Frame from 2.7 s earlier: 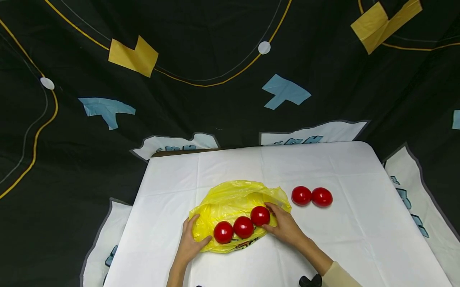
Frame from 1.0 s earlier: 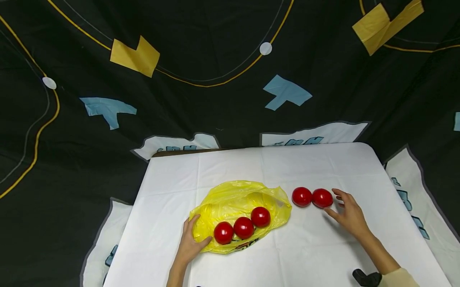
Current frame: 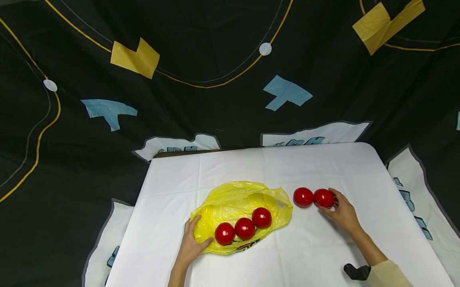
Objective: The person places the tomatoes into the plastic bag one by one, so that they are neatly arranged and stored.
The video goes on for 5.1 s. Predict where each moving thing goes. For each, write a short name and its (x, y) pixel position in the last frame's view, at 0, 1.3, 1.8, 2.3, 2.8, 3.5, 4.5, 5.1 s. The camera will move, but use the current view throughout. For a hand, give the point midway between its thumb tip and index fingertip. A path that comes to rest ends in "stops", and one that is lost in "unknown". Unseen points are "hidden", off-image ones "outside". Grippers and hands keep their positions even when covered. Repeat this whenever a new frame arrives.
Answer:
red tomato: (324, 199) (326, 203) (328, 210) (324, 210) (310, 210) (287, 210) (259, 213) (243, 212)
right hand: (318, 197) (322, 203) (322, 209) (318, 210) (304, 210) (282, 210) (253, 212) (238, 211)

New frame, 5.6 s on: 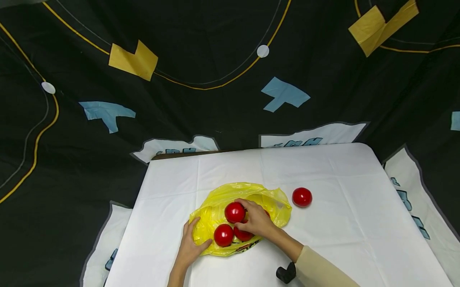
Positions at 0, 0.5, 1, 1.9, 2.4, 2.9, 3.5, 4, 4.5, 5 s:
right hand: (230, 211) (225, 212) (223, 211) (222, 213) (222, 213) (223, 211) (230, 211) (239, 213) (253, 209) (279, 209)

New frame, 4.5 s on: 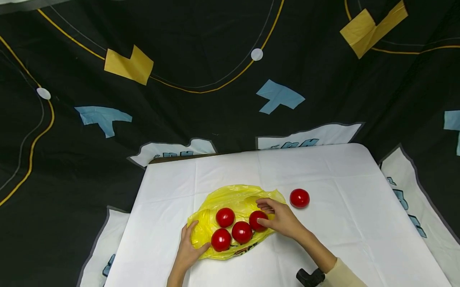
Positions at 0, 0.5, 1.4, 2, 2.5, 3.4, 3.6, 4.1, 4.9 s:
right hand: (251, 211) (277, 211) (302, 202) (298, 199) (295, 197) (293, 197) (293, 196) (296, 198) (297, 199)

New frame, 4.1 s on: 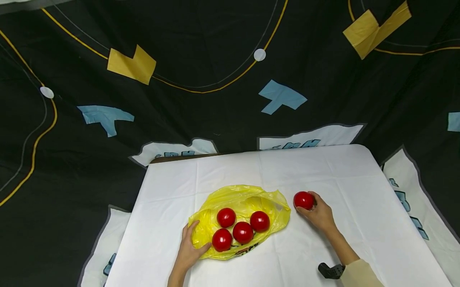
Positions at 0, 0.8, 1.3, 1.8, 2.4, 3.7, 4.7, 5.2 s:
red tomato: (304, 201) (305, 201) (298, 195) (287, 196) (264, 200) (249, 209) (244, 208) (243, 208)
right hand: (297, 199) (298, 199) (291, 194) (279, 194) (257, 198) (241, 208) (238, 207) (237, 207)

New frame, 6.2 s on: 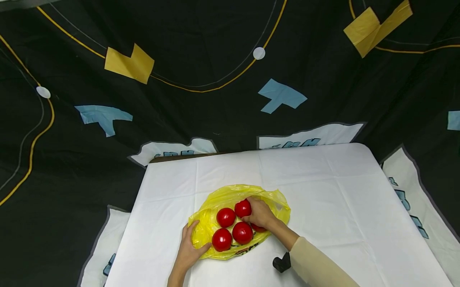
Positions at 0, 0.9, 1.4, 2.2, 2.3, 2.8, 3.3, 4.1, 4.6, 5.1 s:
right hand: (237, 209) (238, 210) (238, 210) (238, 208) (238, 208) (242, 207) (246, 207) (252, 211) (253, 213) (255, 215)

